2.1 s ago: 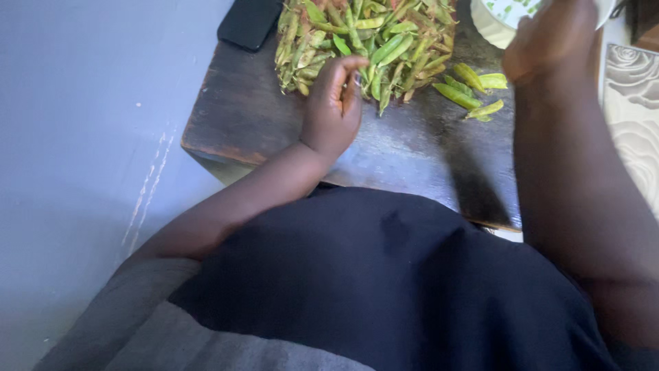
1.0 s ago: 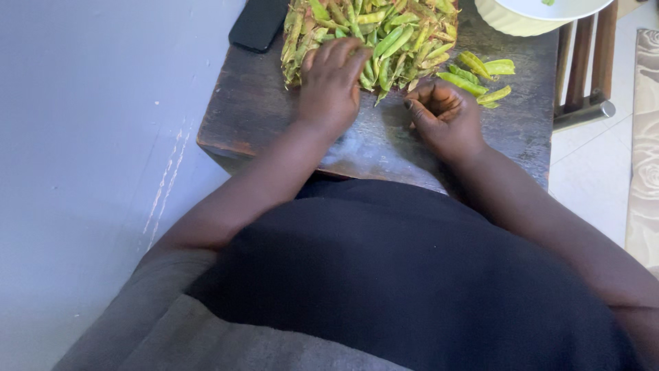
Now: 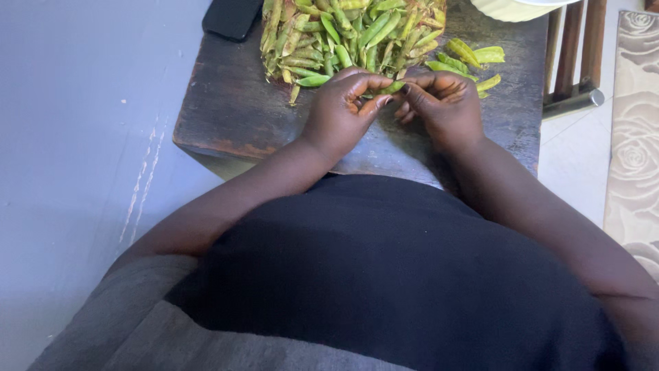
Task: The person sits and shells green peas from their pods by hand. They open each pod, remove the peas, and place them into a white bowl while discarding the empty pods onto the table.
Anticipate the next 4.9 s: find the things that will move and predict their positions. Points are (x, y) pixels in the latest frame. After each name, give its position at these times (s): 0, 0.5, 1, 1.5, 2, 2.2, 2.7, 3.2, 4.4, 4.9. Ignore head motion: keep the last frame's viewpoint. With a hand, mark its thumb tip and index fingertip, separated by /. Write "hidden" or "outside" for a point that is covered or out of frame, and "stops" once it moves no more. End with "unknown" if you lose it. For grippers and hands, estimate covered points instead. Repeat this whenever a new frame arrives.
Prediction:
yellow-green pea pod: (392, 89) (391, 90) (394, 92) (391, 95) (389, 85) (393, 90) (394, 87) (402, 85) hidden (498, 71)
left hand: (387, 101)/(387, 83) (386, 103)/(384, 89) (387, 107)/(385, 97) (390, 106)/(392, 94) (385, 93)/(387, 91) (387, 97)/(390, 93) (388, 91)/(391, 87) (389, 94)/(400, 85) (343, 80)/(351, 54) (365, 91)/(364, 72)
right hand: (407, 87)/(402, 86) (404, 90)/(398, 90) (406, 92)/(402, 93) (402, 96)/(403, 99) (399, 100)/(400, 98) (405, 97)/(405, 99) (403, 88)/(404, 88) (405, 87)/(412, 85) (453, 59)/(462, 61) (392, 103)/(394, 96)

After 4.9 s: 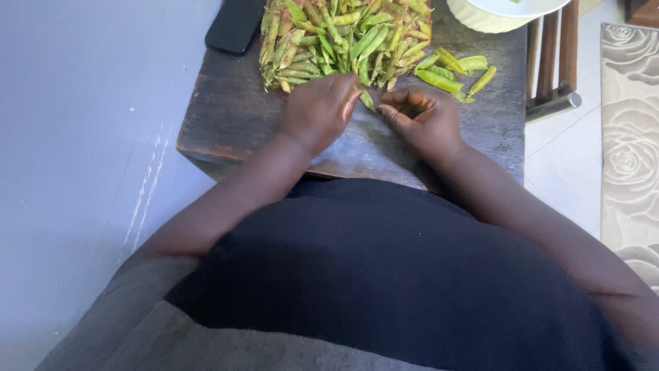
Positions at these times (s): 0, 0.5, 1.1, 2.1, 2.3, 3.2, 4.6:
plump green pea pod: hidden (347, 87) (333, 108) (393, 91) stops
left hand: (357, 99)/(355, 81) (343, 94)/(336, 92) (345, 112)/(339, 105) (388, 103)/(379, 91) (389, 109)/(382, 100) (381, 92)/(386, 95) (387, 89)/(388, 93)
right hand: (384, 110)/(386, 103) (393, 101)/(395, 102) (388, 110)/(389, 106) (401, 98)/(397, 101) (403, 99)/(402, 101) (401, 97)/(402, 99) (399, 100)/(407, 99)

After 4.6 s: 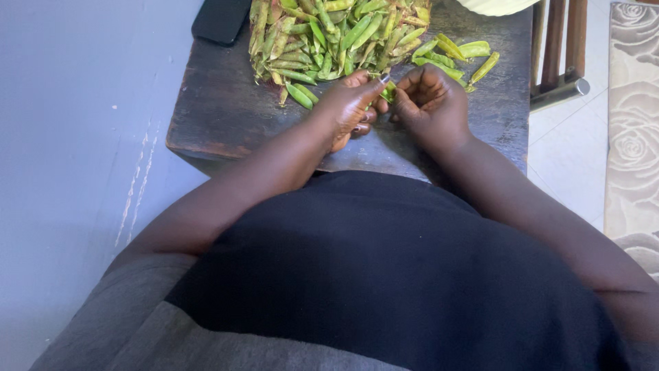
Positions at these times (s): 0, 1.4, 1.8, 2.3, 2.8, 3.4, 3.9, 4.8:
plump green pea pod: (388, 90) (386, 90) (394, 90) (477, 64) (465, 78) hidden hidden (467, 60)
handful of shelled peas: (386, 95) (374, 112) (381, 121) (435, 16) hidden hidden hidden hidden
left hand: (384, 83)/(385, 88) (391, 101)/(391, 102) (397, 106)/(401, 115) outside/(445, 0) outside (333, 83)/(335, 60) (327, 76)/(330, 61) (382, 96)/(382, 86)
right hand: (396, 94)/(405, 93) (396, 103)/(408, 93) (413, 92)/(420, 87) (462, 63)/(459, 53) (441, 75)/(449, 70) (416, 84)/(427, 81) (414, 87)/(423, 84) (395, 97)/(397, 93)

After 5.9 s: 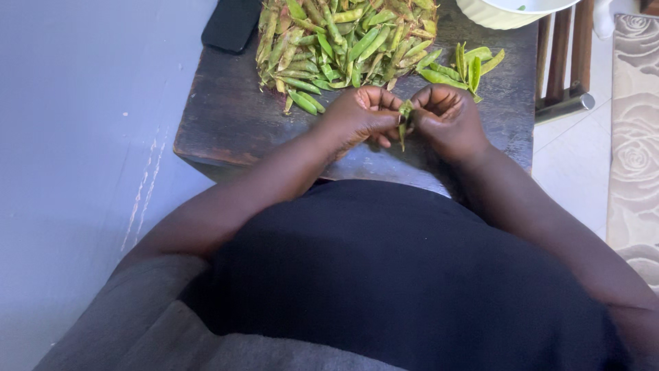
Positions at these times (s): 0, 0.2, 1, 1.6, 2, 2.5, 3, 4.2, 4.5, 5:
thin flat green pea pod: (373, 112) (373, 112) (373, 112) (373, 112) (373, 112) (373, 112) (373, 112) (373, 112) (388, 100) (402, 96)
brownish green pea pod: (404, 118) (406, 120) (391, 102) (394, 101) (405, 101) (402, 101) (404, 104) hidden hidden hidden
left hand: (399, 119)/(399, 114) (400, 117)/(400, 114) (393, 110)/(393, 101) (392, 104)/(397, 95) (398, 102)/(398, 102) (404, 104)/(405, 103) (393, 106)/(395, 107) (335, 87)/(343, 85) (343, 87)/(349, 76) (365, 58)/(361, 47)
right hand: (414, 113)/(414, 114) (414, 113)/(411, 115) (408, 106)/(403, 105) (404, 109)/(406, 106) (408, 106)/(411, 104) (411, 108)/(414, 106) (411, 107)/(417, 105) (383, 122)/(384, 112) (404, 105)/(409, 101) (446, 83)/(451, 83)

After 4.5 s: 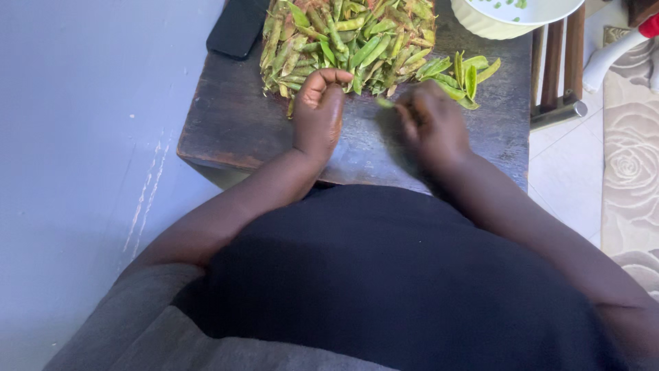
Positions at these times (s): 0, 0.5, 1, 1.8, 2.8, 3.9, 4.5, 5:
thin flat green pea pod: (386, 103) (400, 99) (415, 95) (424, 107) hidden hidden hidden hidden
green pea pod: hidden (352, 59) (399, 106) (387, 99) (397, 110) (400, 108) (396, 102) (401, 116)
left hand: (341, 90)/(347, 80) (364, 62)/(359, 51) (387, 114)/(390, 102) (389, 108)/(389, 106) (393, 118)/(394, 118) (394, 119)/(395, 117) (393, 111)/(396, 108) (395, 115)/(401, 112)
right hand: (401, 108)/(406, 104) (443, 88)/(448, 87) (408, 112)/(411, 107) (399, 112)/(398, 110) (402, 116)/(406, 122) (405, 118)/(410, 124) (404, 115)/(405, 116) (410, 115)/(415, 122)

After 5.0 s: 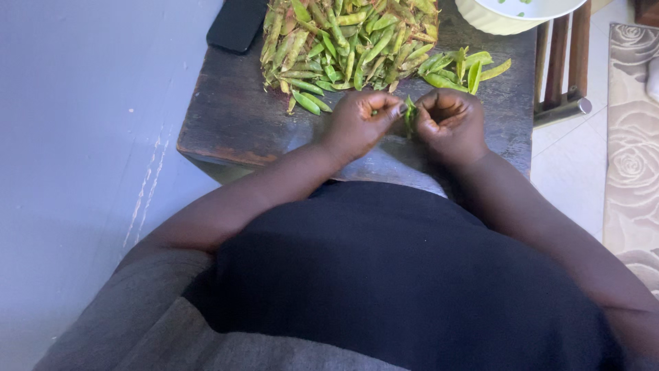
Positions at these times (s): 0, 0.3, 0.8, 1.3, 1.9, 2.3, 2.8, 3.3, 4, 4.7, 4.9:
green pea pod: (409, 111) (397, 101) (404, 113) (402, 106) (411, 102) (404, 99) (401, 93) (403, 93) (454, 83) hidden hidden
handful of shelled peas: hidden hidden hidden hidden (395, 123) (392, 119) (390, 118) (389, 117) hidden hidden (336, 78)
left hand: (402, 111)/(409, 107) (409, 109)/(400, 106) (399, 116)/(402, 115) (394, 107)/(399, 104) (400, 103)/(405, 105) (397, 106)/(403, 100) (399, 100)/(402, 99) (394, 103)/(400, 100) (335, 63)/(349, 55) (352, 78)/(344, 72) (351, 81)/(344, 72)
right hand: (418, 110)/(422, 117) (411, 110)/(418, 115) (414, 108)/(419, 114) (412, 116)/(413, 122) (411, 109)/(416, 112) (410, 107)/(414, 109) (413, 101)/(416, 106) (418, 101)/(421, 106) (444, 84)/(448, 77) (429, 95)/(437, 102) (426, 97)/(430, 98)

